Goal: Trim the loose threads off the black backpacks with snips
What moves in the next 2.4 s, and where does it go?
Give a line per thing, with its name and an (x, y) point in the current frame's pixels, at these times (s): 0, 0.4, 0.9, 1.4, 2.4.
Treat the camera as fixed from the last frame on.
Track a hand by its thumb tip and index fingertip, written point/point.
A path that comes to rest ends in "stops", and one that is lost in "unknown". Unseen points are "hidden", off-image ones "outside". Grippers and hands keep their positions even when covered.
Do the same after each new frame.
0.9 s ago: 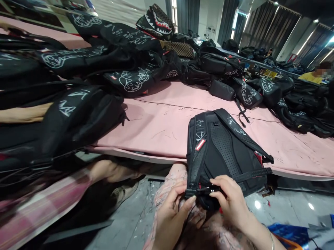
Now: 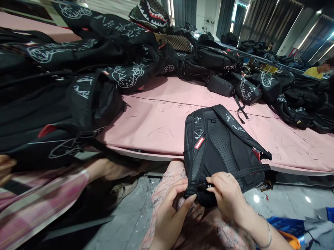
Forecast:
left hand: (193, 196)/(192, 189) (194, 195)/(193, 189) (192, 196)/(192, 189) (192, 194)/(192, 188) (176, 175)/(182, 170)
right hand: (211, 185)/(207, 184) (212, 185)/(207, 186) (206, 186)/(202, 184) (208, 183)/(203, 181) (187, 164)/(193, 171)

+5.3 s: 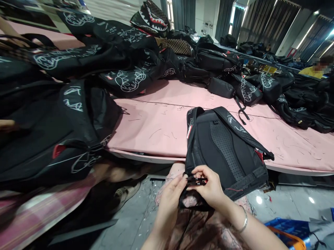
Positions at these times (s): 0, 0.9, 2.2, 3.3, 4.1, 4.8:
red-handled thread snips: (197, 181) (201, 173) (199, 187) (200, 183) (204, 183) (204, 178)
left hand: (188, 178)/(191, 171) (179, 162)/(184, 158) (179, 178)/(180, 185) (190, 183)/(188, 183) (193, 182)/(190, 183) (195, 184)/(193, 183)
right hand: (187, 184)/(192, 176) (197, 174)/(194, 168) (193, 181)/(191, 179) (201, 185)/(200, 178) (205, 183)/(201, 182) (204, 182)/(200, 183)

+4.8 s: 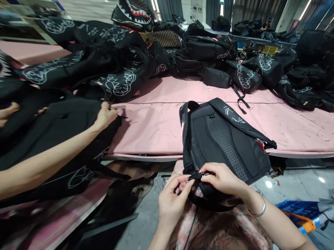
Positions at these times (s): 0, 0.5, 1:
black backpack with white-printed straps: (226, 144) (225, 146) (227, 153)
red-handled thread snips: (202, 174) (205, 180) (197, 192)
left hand: (193, 181)/(191, 180) (188, 180)/(185, 181) (179, 183)/(176, 186)
right hand: (202, 177)/(199, 179) (201, 176)/(199, 178) (189, 188)/(187, 173)

